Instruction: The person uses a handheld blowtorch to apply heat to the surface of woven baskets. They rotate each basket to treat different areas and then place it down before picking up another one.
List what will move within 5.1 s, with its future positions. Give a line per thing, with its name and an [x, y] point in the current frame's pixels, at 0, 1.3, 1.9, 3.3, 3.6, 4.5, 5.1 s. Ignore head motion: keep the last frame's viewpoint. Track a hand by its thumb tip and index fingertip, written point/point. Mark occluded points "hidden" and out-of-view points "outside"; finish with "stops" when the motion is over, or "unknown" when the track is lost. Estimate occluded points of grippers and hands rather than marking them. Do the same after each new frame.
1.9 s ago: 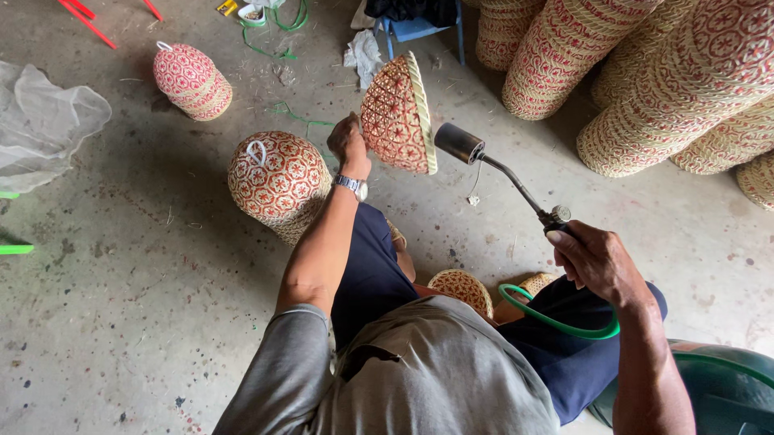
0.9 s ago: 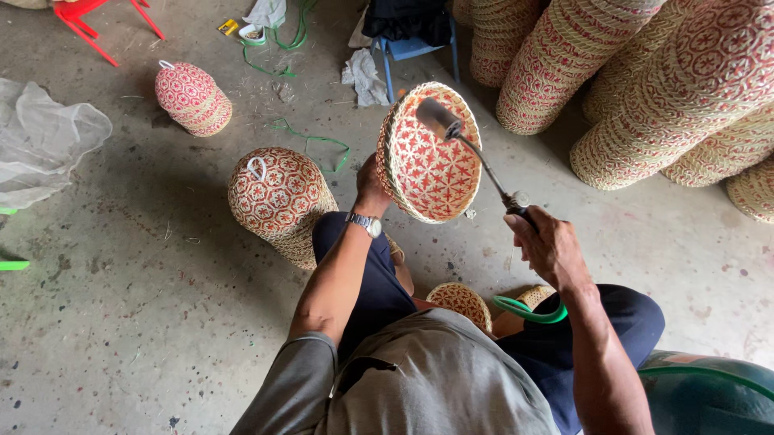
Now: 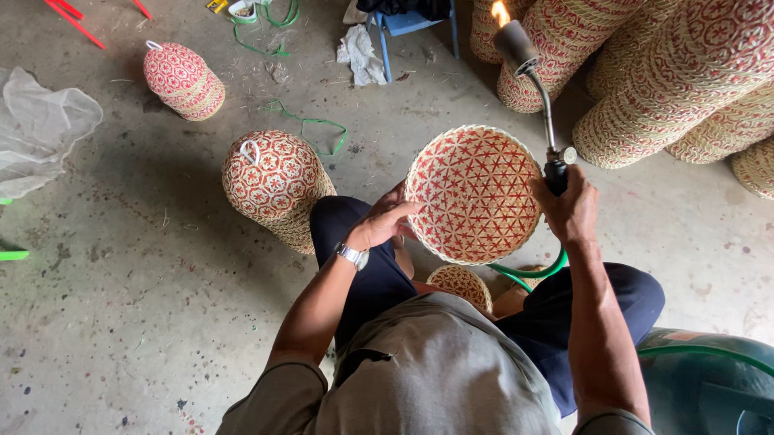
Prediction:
gas blowtorch with green hose: [550, 133] [485, 195] [498, 197] [549, 200] [537, 201] [510, 204] [501, 194]
red-patterned woven dome basket: [473, 195] [405, 123] [398, 130] [405, 120] [390, 127] [404, 121] [413, 110]
left hand: [415, 205]/[423, 180] [390, 184]/[369, 161] [387, 183]/[367, 166] [358, 93]/[356, 74] [374, 79]/[382, 61] [378, 100]/[376, 89] [385, 114]/[388, 105]
right hand: [534, 179]/[553, 180] [495, 228]/[505, 227] [508, 231]/[517, 236] [561, 237]/[558, 260] [555, 240]/[552, 262] [528, 236]/[532, 257] [525, 224]/[530, 245]

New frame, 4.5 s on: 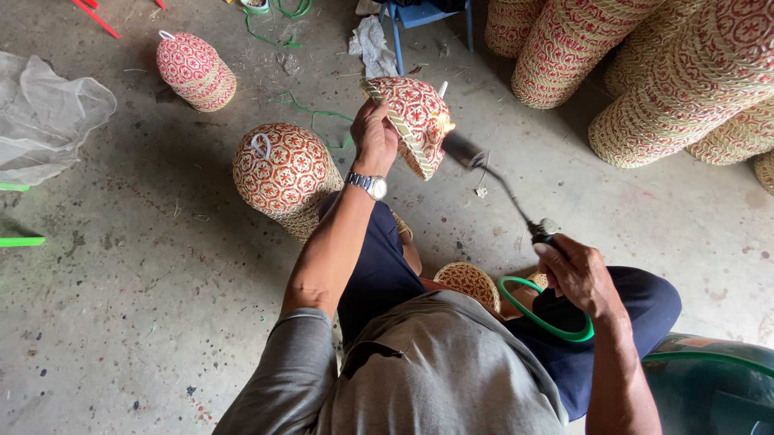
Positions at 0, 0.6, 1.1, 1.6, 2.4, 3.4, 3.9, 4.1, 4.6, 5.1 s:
gas blowtorch with green hose: [520, 210] [510, 200] [555, 179] [556, 186] [542, 192] [567, 177] [536, 175] [541, 173] [553, 191] [555, 190]
red-patterned woven dome basket: [410, 122] [419, 112] [409, 135] [393, 131] [390, 102] [390, 110] [402, 127] [400, 115] [401, 107] [403, 104]
left hand: [383, 101]/[381, 90] [390, 116]/[393, 106] [375, 119]/[377, 119] [324, 116]/[337, 117] [329, 128]/[349, 113] [317, 104]/[332, 95] [374, 116]/[380, 112] [354, 115]/[363, 110] [343, 121]/[360, 108] [342, 120]/[356, 108]
right hand: [538, 244]/[542, 265] [536, 232]/[540, 254] [571, 211]/[575, 239] [584, 217]/[586, 245] [558, 227]/[556, 251] [600, 210]/[590, 227] [566, 204]/[572, 230] [566, 208]/[574, 236] [573, 226]/[576, 252] [577, 220]/[580, 246]

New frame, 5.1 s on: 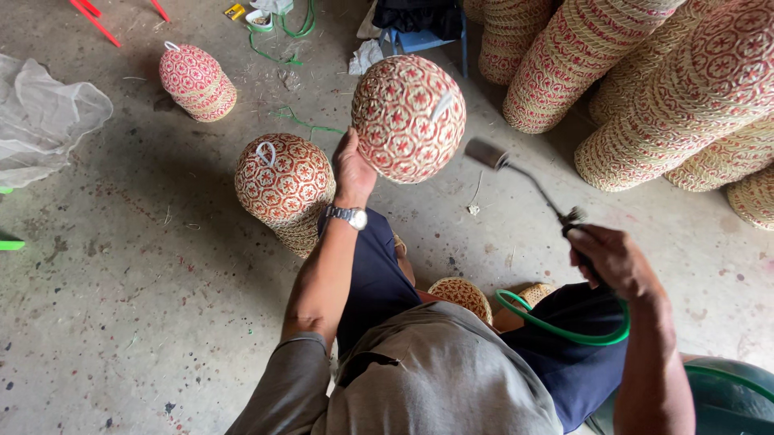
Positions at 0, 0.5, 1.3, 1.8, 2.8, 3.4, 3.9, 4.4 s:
gas blowtorch with green hose: [550, 203] [565, 182] [529, 185] [555, 185] [541, 174] [540, 175] [567, 193] [583, 149]
red-patterned woven dome basket: [409, 118] [406, 129] [418, 138] [418, 129] [274, 165] [268, 159] [265, 182] [265, 182]
left hand: [349, 129]/[364, 119] [348, 127]/[356, 122] [389, 146]/[395, 136] [363, 136]/[369, 123] [229, 187]/[213, 191] [251, 141]/[254, 138] [387, 207]/[377, 186] [463, 282]/[452, 254]
right hand: [571, 232]/[573, 258] [589, 212]/[589, 239] [556, 211]/[564, 232] [573, 216]/[576, 240] [559, 216]/[555, 228] [558, 218]/[553, 231] [576, 228]/[571, 241] [579, 185]/[578, 188]

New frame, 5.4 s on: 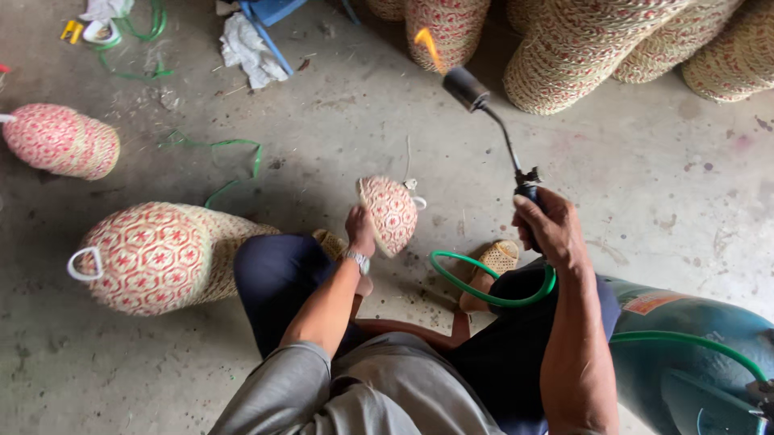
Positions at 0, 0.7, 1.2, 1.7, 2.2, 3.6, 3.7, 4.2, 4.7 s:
gas blowtorch with green hose: [512, 155] [471, 256] [457, 272] [451, 277] [465, 252] [435, 263] [434, 264] [468, 245] [450, 253]
red-patterned woven dome basket: [388, 215] [279, 227] [263, 208] [266, 182] [265, 181] [270, 200] [273, 201] [291, 238] [255, 202]
left hand: [364, 202]/[371, 206] [208, 188]/[227, 190] [177, 200]/[196, 181] [208, 196]/[224, 174] [210, 197]/[225, 174] [239, 202]/[248, 190] [233, 200]/[243, 190] [266, 219]/[278, 207] [304, 240]/[310, 228]
right hand: [519, 198]/[519, 210] [495, 296]/[499, 310] [490, 314]/[494, 327] [481, 319]/[487, 333] [493, 299]/[493, 310] [463, 299]/[471, 316] [468, 301]/[474, 316] [494, 280]/[501, 299] [479, 291]/[492, 310]

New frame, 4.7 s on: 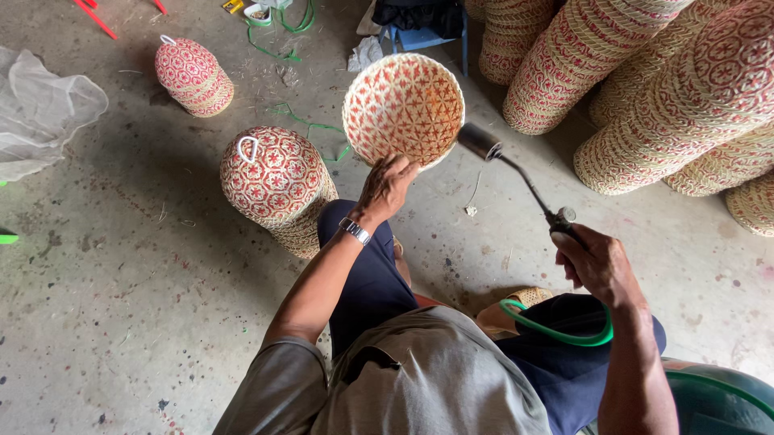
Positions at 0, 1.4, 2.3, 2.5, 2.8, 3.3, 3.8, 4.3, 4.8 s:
gas blowtorch with green hose: [539, 199] [570, 159] [502, 212] [474, 213] [491, 228] [497, 209] [509, 213] [525, 192] [542, 206]
red-patterned woven dome basket: [404, 112] [492, 218] [451, 149] [449, 148] [426, 128] [416, 126] [413, 121] [442, 146] [446, 156]
left hand: [404, 175]/[413, 167] [435, 200]/[433, 177] [412, 191]/[404, 168] [413, 191]/[406, 172] [400, 178]/[385, 160] [396, 180]/[378, 163] [387, 169]/[368, 153] [400, 172]/[399, 163] [400, 158]/[401, 152]
right hand: [558, 234]/[560, 258] [553, 211]/[567, 210] [506, 243]/[518, 246] [486, 247]/[496, 242] [509, 266]/[516, 261] [505, 248]/[514, 246] [524, 249]/[528, 250] [529, 229]/[532, 235] [544, 243]/[546, 256]

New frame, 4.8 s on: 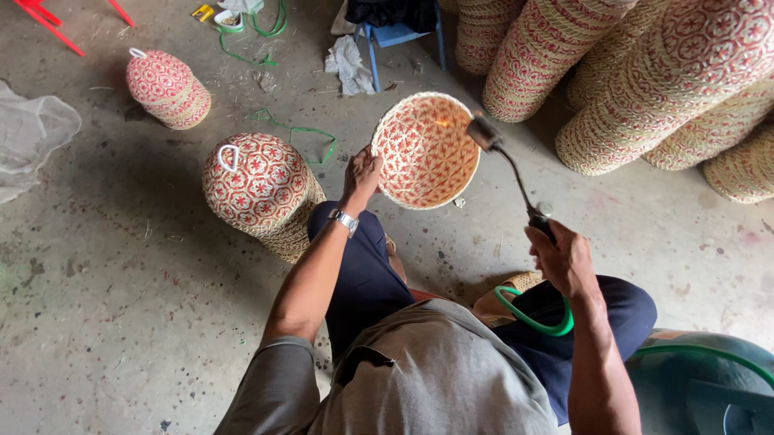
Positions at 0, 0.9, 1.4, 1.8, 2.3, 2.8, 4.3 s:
gas blowtorch with green hose: [524, 193] [541, 198] [528, 197] [535, 191] [517, 189] [510, 193] [515, 174]
red-patterned woven dome basket: [426, 150] [410, 118] [412, 153] [412, 145] [375, 132] [352, 119] [231, 178]
left hand: [380, 156]/[381, 150] [387, 98]/[410, 77] [397, 126]/[404, 114] [379, 130]/[387, 119] [320, 140]/[323, 123] [291, 134]/[296, 113] [216, 181]/[171, 184]
right hand: [528, 231]/[532, 243] [560, 234]/[558, 254] [549, 229]/[548, 249] [554, 222]/[553, 242] [537, 226]/[537, 243] [533, 226]/[535, 246] [529, 220]/[526, 230]

